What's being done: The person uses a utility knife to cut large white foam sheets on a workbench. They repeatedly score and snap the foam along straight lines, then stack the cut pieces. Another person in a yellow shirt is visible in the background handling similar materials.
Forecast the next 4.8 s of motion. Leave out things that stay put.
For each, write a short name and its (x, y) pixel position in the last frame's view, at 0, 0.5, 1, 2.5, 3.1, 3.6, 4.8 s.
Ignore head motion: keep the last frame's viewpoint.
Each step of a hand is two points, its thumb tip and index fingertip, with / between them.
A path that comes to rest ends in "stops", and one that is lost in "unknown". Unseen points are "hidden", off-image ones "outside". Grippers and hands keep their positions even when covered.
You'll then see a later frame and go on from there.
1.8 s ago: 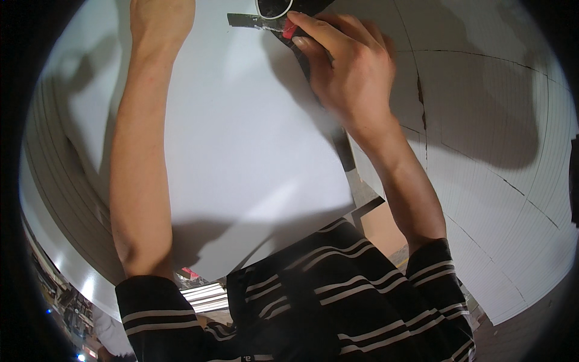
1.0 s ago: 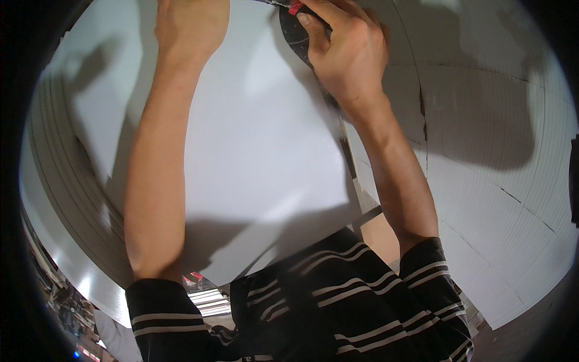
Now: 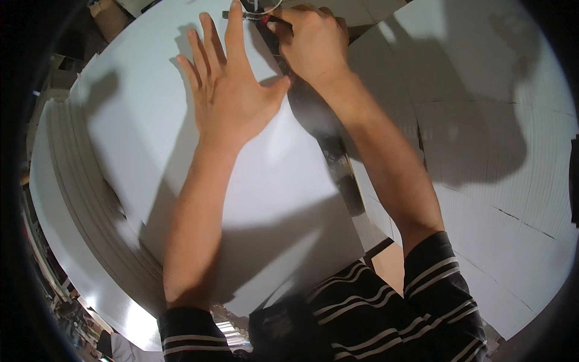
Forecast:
red and black utility knife: (267, 18) outside (325, 71) (301, 118) (293, 107) (288, 84) outside
left hand: (281, 72)/(236, 2) (278, 82)/(261, 40) (248, 56)/(247, 23) (258, 105)/(271, 14) (251, 91)/(259, 11) (256, 67)/outside (170, 55)/(164, 45)
right hand: (275, 28)/(272, 16) outside (331, 78)/(329, 65) (317, 132)/(305, 105) (315, 120)/(298, 92) (305, 93)/(291, 71) outside

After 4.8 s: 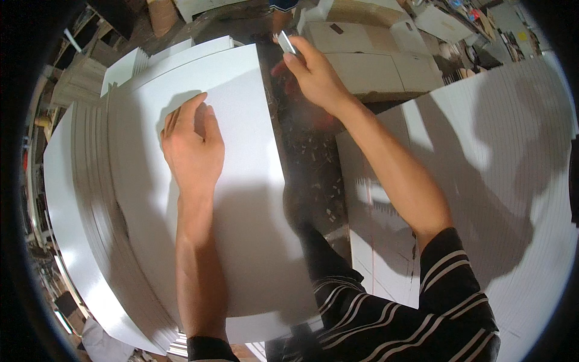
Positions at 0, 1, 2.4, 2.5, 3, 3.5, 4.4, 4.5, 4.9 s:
red and black utility knife: (292, 52) (318, 184) (315, 204) (326, 217) (294, 180) (309, 212) (300, 201) (302, 205) (338, 302)
left hand: (210, 111)/(206, 97) (206, 110)/(202, 94) (205, 95)/(200, 76) (202, 93)/(197, 74) (197, 90)/(194, 73) (175, 90)/(187, 77) (209, 104)/(202, 78) (204, 102)/(196, 79) (205, 92)/(193, 68)
right hand: (287, 58)/(279, 43) (298, 204)/(274, 206) (297, 210)/(274, 209) (313, 234)/(289, 245) (289, 192)/(272, 180) (298, 220)/(278, 221) (296, 208)/(278, 195) (296, 214)/(277, 202) (323, 313)/(305, 319)

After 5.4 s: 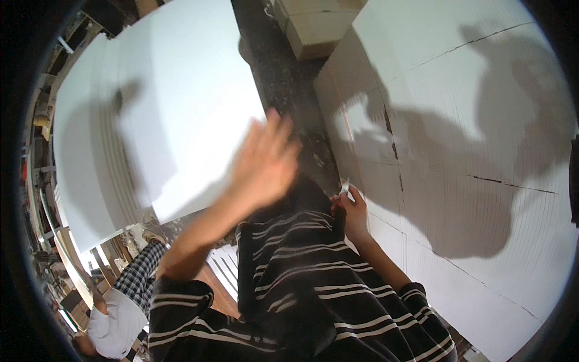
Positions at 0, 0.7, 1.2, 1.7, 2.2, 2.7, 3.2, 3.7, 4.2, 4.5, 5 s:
red and black utility knife: (342, 205) (317, 130) (224, 165) (192, 155) (148, 137) (166, 131) (224, 213) (215, 233) (218, 244) (240, 218) (193, 239)
white notched panel: (188, 91) (188, 91) (120, 143) (128, 139) (111, 140) (117, 133) (94, 141) (85, 153) stops
white notched panel: hidden hidden hidden hidden hidden (91, 190) (132, 157) (132, 157) (113, 171) (65, 217) (46, 192)
left hand: (293, 164)/(293, 144) (207, 181)/(209, 158) (114, 265)/(113, 252) (135, 247)/(145, 243) (89, 226)/(83, 225) (91, 216)/(97, 211) (133, 200)/(128, 203) (120, 197)/(121, 203) (95, 211)/(103, 220) (69, 270)/(76, 266) (55, 276)/(60, 261)
right hand: (341, 195)/(340, 184) (302, 106)/(298, 108) (194, 158)/(191, 145) (172, 156)/(178, 148) (130, 136)/(140, 137) (149, 123)/(158, 116) (204, 175)/(220, 166) (206, 199)/(213, 197) (208, 220)/(219, 211) (232, 191)/(236, 195) (170, 237)/(163, 219)

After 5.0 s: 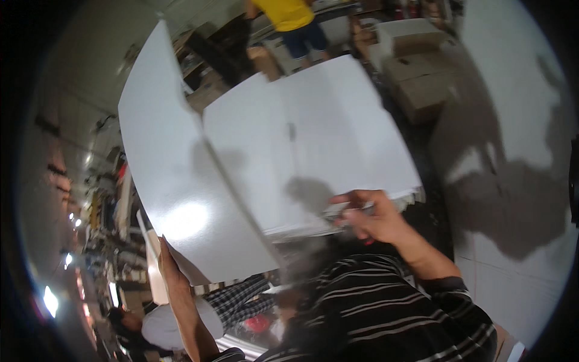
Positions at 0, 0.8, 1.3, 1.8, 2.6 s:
red and black utility knife: (360, 220) (453, 204) (454, 245) (430, 277) (449, 239)
white notched panel: (181, 176) (375, 162) (366, 156) stops
left hand: (158, 238)/(170, 232) (328, 213)/(324, 219) (431, 233)/(430, 210) (426, 231)/(427, 214) (407, 122)/(405, 114)
right hand: (343, 214)/(336, 205) (438, 194)/(434, 199) (452, 225)/(449, 222) (439, 266)/(427, 262) (465, 244)/(457, 232)

